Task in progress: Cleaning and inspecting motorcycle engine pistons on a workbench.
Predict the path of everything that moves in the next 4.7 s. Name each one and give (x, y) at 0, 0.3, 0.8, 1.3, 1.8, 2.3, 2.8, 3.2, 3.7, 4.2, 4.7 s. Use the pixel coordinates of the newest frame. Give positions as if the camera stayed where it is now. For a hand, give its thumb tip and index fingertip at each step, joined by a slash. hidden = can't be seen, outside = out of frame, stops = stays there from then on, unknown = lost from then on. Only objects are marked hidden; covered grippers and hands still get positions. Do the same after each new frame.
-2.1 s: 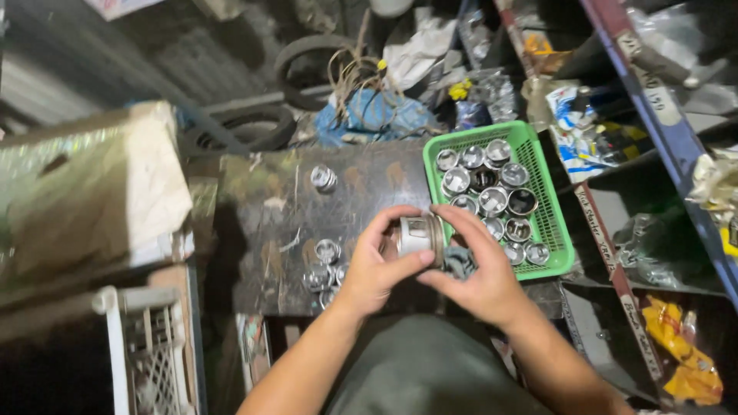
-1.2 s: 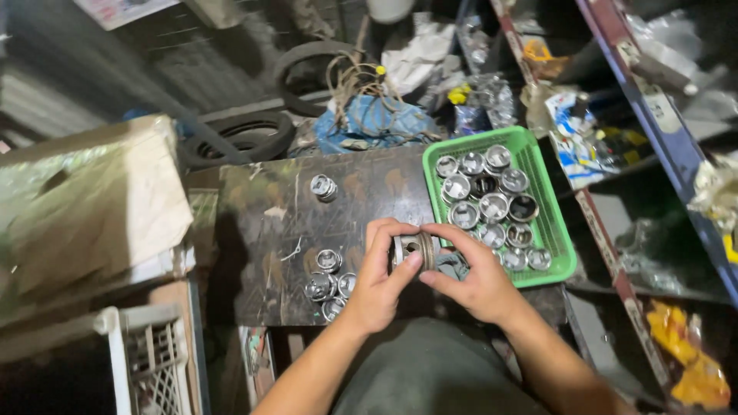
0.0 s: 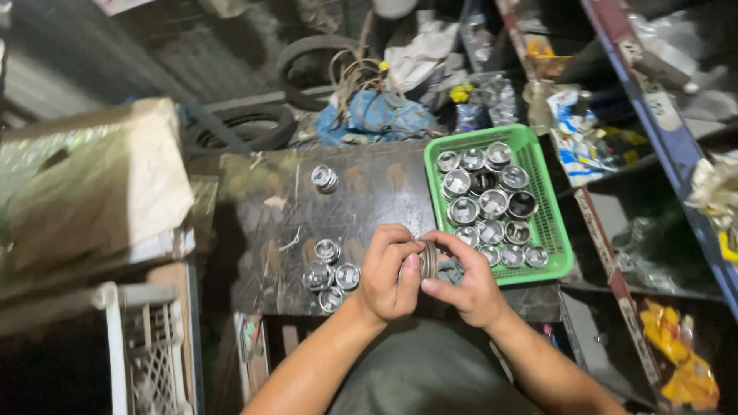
brown-stained metal piston: (422, 259) (439, 273) (459, 270) (426, 244) (403, 235) (432, 243) (404, 239) (394, 248) (393, 233) (403, 239) (395, 252)
grey abrasive cloth: (449, 269) (467, 304) (477, 306) (436, 289) (409, 286) (430, 274) (449, 263) (436, 257) (419, 248) (400, 239) (396, 256)
left hand: (414, 257)/(426, 247) (432, 269)/(440, 254) (469, 271)/(470, 253) (429, 244)/(433, 237) (398, 222)/(399, 217) (413, 221)/(435, 224) (381, 214)/(395, 215) (379, 229)/(400, 232) (384, 206)/(394, 212) (401, 211)/(410, 212) (376, 225)/(391, 226)
right hand: (422, 288)/(425, 239) (451, 270)/(427, 250) (469, 270)/(441, 246) (444, 249)/(418, 228) (440, 227)/(409, 227) (433, 274)/(440, 220) (438, 237)/(435, 216) (402, 286)/(392, 249) (410, 239)/(408, 207) (409, 246)/(403, 219) (405, 277)/(395, 249)

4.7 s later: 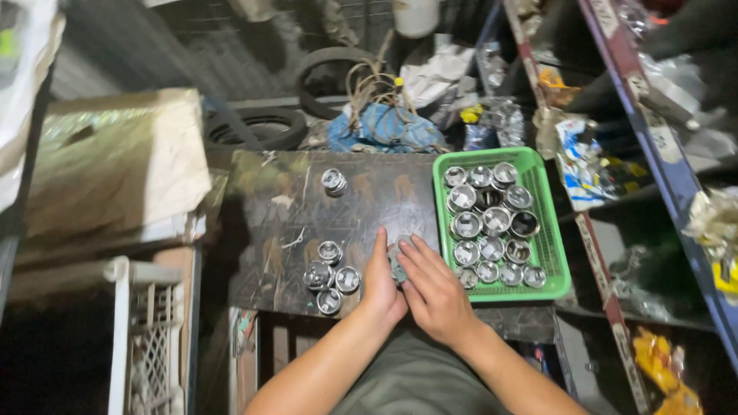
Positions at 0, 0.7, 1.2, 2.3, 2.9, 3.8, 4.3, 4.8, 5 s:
brown-stained metal piston: (397, 262) (395, 280) (384, 251) (409, 255) (408, 290) (384, 243) (388, 236) (404, 251) (403, 256)
grey abrasive cloth: (399, 264) (415, 272) (392, 252) (433, 250) (421, 292) (410, 255) (402, 244) (422, 245) (419, 247)
left hand: (379, 234)/(393, 237) (353, 260)/(392, 256) (360, 220)/(381, 231) (399, 228)/(405, 231) (392, 263)/(394, 272) (384, 223)/(374, 220) (378, 215)/(390, 223) (384, 234)/(399, 235) (375, 249)/(390, 253)
right hand: (406, 285)/(398, 257) (425, 285)/(412, 260) (400, 259)/(393, 239) (434, 268)/(423, 254) (423, 294)/(424, 277) (416, 241)/(409, 223) (403, 255)/(407, 223) (429, 274)/(416, 231) (405, 290)/(390, 257)

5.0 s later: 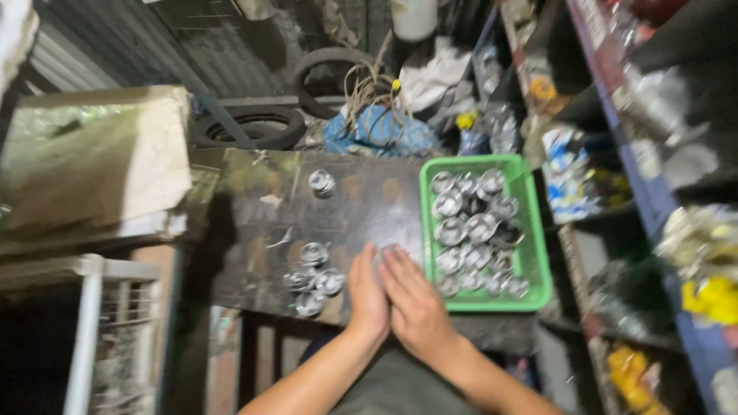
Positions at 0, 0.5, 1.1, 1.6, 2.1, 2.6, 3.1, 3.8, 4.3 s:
brown-stained metal piston: (393, 261) (387, 279) (348, 219) (360, 228) (400, 258) (402, 279) (375, 230) (380, 265) (398, 270)
grey abrasive cloth: (410, 253) (402, 258) (391, 264) (385, 263) (426, 290) (410, 270) (387, 247) (422, 254) (415, 268)
left hand: (367, 253)/(383, 257) (376, 273)/(389, 255) (360, 226)/(366, 209) (380, 228)/(384, 219) (392, 269)/(413, 239) (393, 270)/(403, 258) (369, 219)/(379, 216) (390, 233)/(395, 251) (395, 240)/(393, 258)
right hand: (393, 295)/(379, 262) (442, 275)/(418, 252) (403, 273)/(383, 265) (384, 274)/(377, 255) (434, 294)/(421, 268) (416, 284)/(401, 256) (394, 265)/(380, 245) (422, 281)/(409, 254) (424, 295)/(404, 273)

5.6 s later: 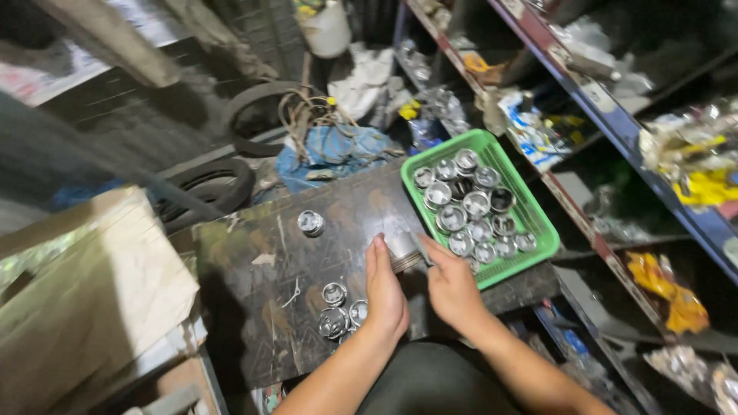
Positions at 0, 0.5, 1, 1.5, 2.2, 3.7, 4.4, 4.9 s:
brown-stained metal piston: (402, 252) (414, 265) (476, 259) (475, 236) (459, 239) stops
grey abrasive cloth: (422, 249) (437, 276) (500, 257) (495, 238) (418, 276) (422, 277) (401, 257) (387, 264)
shiny silver piston: (310, 224) (310, 224) (310, 224) (310, 224) (306, 215) (395, 279) (390, 271) (383, 262)
left hand: (375, 240)/(383, 233) (398, 241)/(416, 246) (471, 261)/(469, 245) (460, 242)/(461, 236) (325, 225)/(289, 212) (403, 263)/(401, 273) (376, 252)/(381, 256) (373, 234)/(387, 243)
right hand: (437, 270)/(415, 239) (454, 301)/(433, 267) (488, 260)/(481, 251) (490, 235)/(482, 225) (409, 281)/(406, 266) (435, 288)/(421, 277) (408, 255)/(398, 244) (391, 266)/(384, 243)

